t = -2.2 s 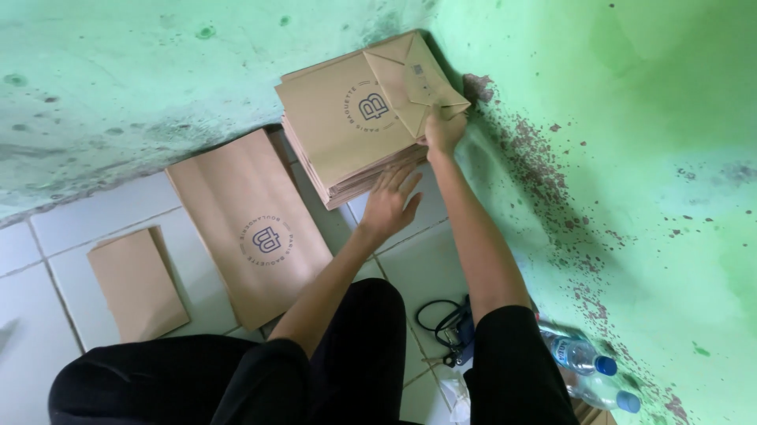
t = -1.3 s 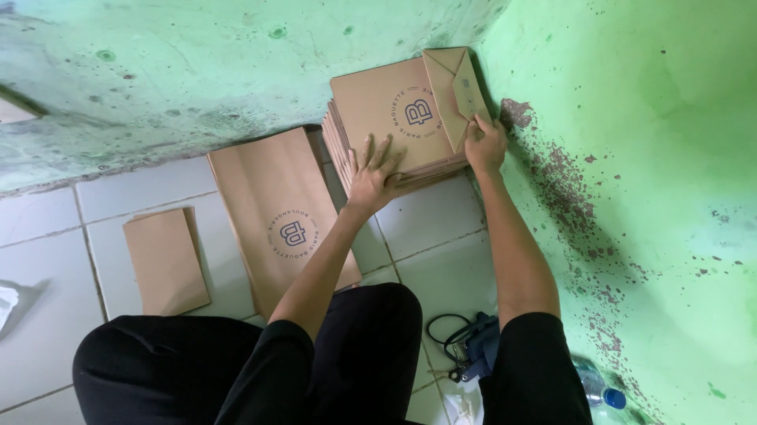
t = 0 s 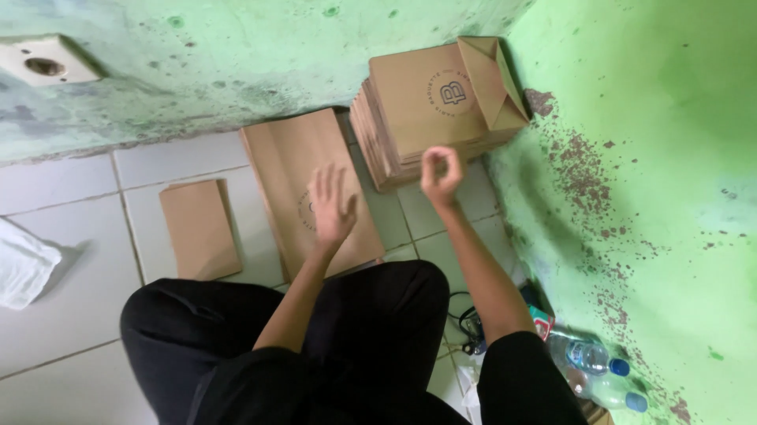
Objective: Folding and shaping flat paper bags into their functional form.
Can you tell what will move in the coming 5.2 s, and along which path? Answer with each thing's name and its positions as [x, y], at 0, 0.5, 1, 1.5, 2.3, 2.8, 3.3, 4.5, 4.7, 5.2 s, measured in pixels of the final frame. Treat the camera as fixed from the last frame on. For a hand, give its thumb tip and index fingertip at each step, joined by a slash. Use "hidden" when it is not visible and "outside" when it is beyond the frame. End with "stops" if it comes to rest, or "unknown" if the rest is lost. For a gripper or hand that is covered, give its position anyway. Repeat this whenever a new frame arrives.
brown paper bag with open ends: [310, 191] [310, 193] [301, 203] [272, 163] [236, 171] [206, 211] [202, 205] [241, 205] [251, 202] [232, 215]
left hand: [354, 195]/[345, 170] [304, 247]/[286, 222] [269, 254]/[261, 224] [218, 241]/[219, 214] [249, 250]/[209, 201] [256, 273]/[225, 212] [219, 277]/[221, 236] [228, 279]/[224, 262] [227, 281]/[226, 268] [235, 316]/[207, 281]
right hand: [425, 151]/[425, 154] [351, 214]/[368, 201] [336, 214]/[348, 193] [304, 210]/[324, 184] [279, 266]/[282, 267] [212, 297]/[212, 236] [266, 245]/[232, 242] [253, 271]/[278, 256] [293, 271]/[303, 255] [279, 295]/[304, 277]

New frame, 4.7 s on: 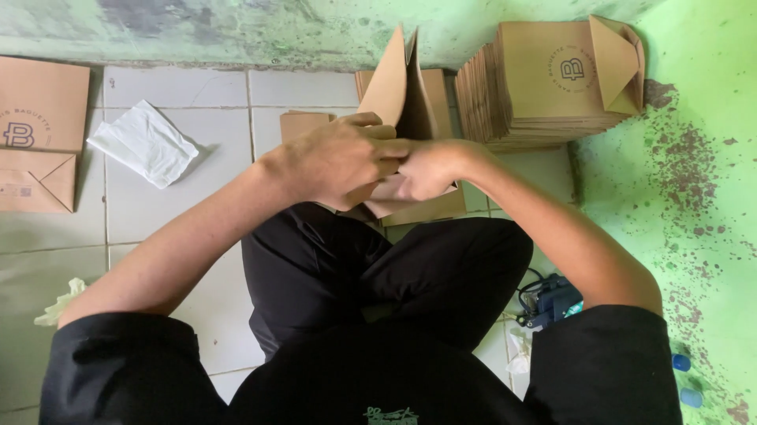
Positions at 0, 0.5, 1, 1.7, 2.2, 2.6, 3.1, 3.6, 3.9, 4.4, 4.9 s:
brown paper bag with open ends: [402, 118] [387, 126] [392, 129] [404, 140] [427, 120] [426, 132] [414, 110] [377, 97] [377, 113] [376, 122] [385, 125]
left hand: [380, 181]/[380, 169] [371, 217]/[350, 181] [358, 184]/[338, 180] [368, 195]/[361, 180] [368, 183]/[372, 158] [414, 128]/[441, 65] [342, 125]/[316, 149] [353, 171]/[328, 159] [341, 158]/[317, 150] [346, 152]/[339, 132] [364, 197]/[355, 168]
right hand: [412, 196]/[418, 185] [409, 210]/[429, 201] [419, 187]/[465, 187] [427, 180]/[432, 183] [416, 183]/[418, 160] [461, 125]/[471, 91] [423, 153]/[407, 131] [411, 159]/[395, 146] [411, 163]/[399, 145] [399, 160]/[404, 150] [397, 194]/[407, 171]

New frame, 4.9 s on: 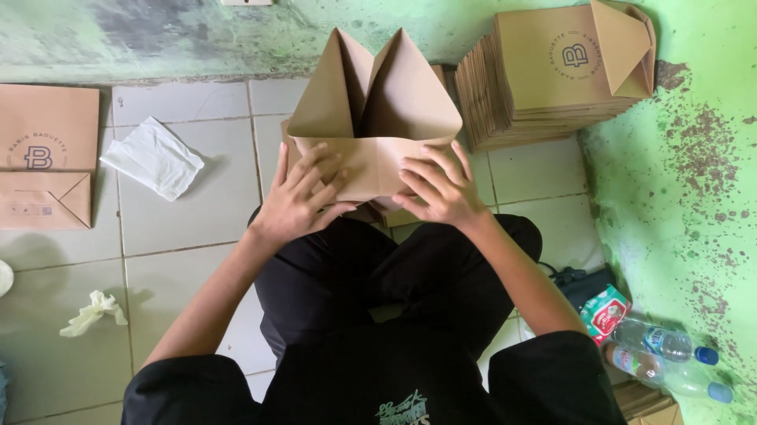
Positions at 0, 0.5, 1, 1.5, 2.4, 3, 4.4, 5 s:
brown paper bag with open ends: [374, 128] [382, 127] [382, 127] [371, 133] [387, 126] [350, 130] [358, 140] [368, 168]
left hand: [358, 201]/[346, 173] [354, 192]/[349, 179] [355, 188]/[347, 163] [359, 197]/[348, 177] [373, 202]/[369, 202] [364, 216]/[368, 207] [362, 192]/[364, 185] [367, 208]/[368, 212]
right hand: [392, 195]/[400, 172] [398, 196]/[406, 180] [397, 197]/[398, 184] [404, 193]/[403, 183] [387, 202]/[390, 196] [419, 186]/[417, 185] [437, 144]/[431, 142] [388, 216]/[390, 215]

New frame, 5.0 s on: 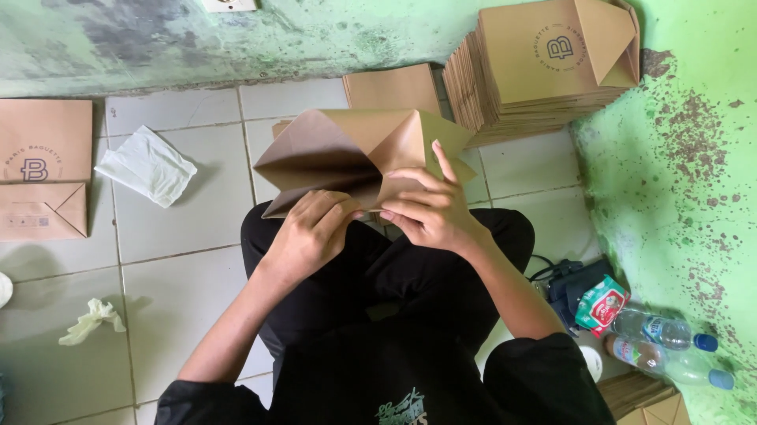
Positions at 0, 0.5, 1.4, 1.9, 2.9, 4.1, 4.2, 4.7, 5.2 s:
brown paper bag with open ends: [358, 163] [361, 160] [364, 181] [366, 205] [368, 214] [376, 232] [376, 233] [366, 227] [365, 225]
left hand: [358, 202]/[359, 206] [359, 206]/[357, 216] [362, 221]/[330, 201] [353, 199]/[342, 176] [359, 213]/[359, 214] [380, 223]/[376, 225] [380, 223]/[377, 227] [356, 232]/[354, 235] [347, 223]/[366, 220]
right hand: [380, 210]/[383, 209] [375, 214]/[372, 215] [418, 223]/[412, 220] [398, 252]/[393, 247] [383, 220]/[385, 206] [396, 222]/[393, 222] [392, 224]/[389, 223] [418, 222]/[414, 221] [419, 216]/[414, 213]

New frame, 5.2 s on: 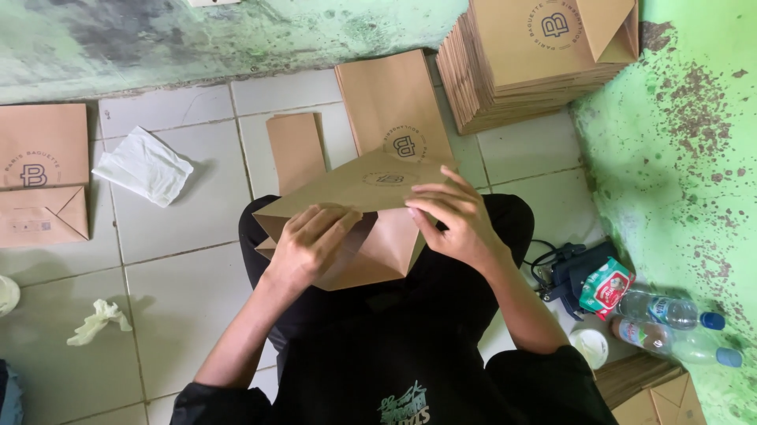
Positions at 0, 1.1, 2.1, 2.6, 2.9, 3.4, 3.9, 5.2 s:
brown paper bag with open ends: [358, 218] [416, 119] [400, 128] [387, 138] [387, 138] [399, 134] [405, 120] [416, 116]
left hand: [338, 216]/[359, 213] [351, 183]/[353, 188] [382, 206]/[348, 201] [375, 181]/[361, 168] [370, 188]/[362, 170] [373, 164]/[370, 161] [389, 190]/[384, 172] [391, 174]/[393, 173]
right hand: [414, 207]/[408, 204] [411, 190]/[394, 169] [437, 203]/[449, 204] [440, 196]/[468, 195] [443, 193]/[446, 177] [441, 185]/[430, 148] [432, 161]/[435, 159] [412, 180]/[405, 170]

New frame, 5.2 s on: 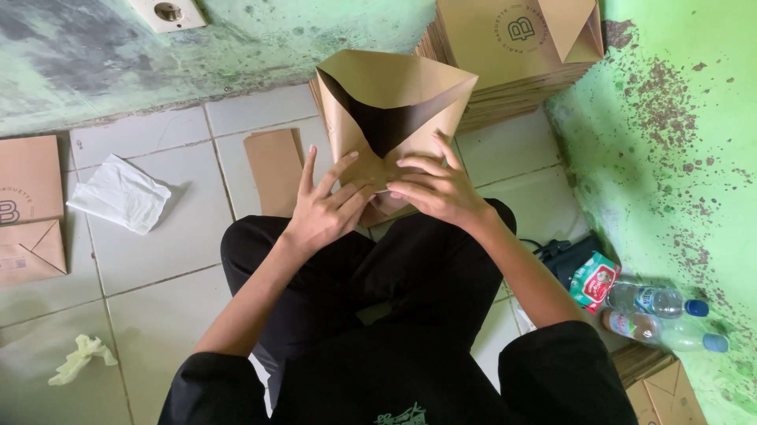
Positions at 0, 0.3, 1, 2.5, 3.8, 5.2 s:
brown paper bag with open ends: [390, 130] [387, 133] [376, 130] [341, 147] [342, 143] [318, 150]
left hand: [370, 189]/[372, 187] [368, 194]/[371, 195] [377, 191]/[349, 193] [355, 208]/[354, 207] [322, 214]/[344, 225] [338, 213]/[336, 223]
right hand: [392, 192]/[384, 183] [389, 199]/[386, 192] [406, 190]/[405, 182] [420, 189]/[409, 191] [376, 218]/[381, 194] [391, 196]/[385, 196]

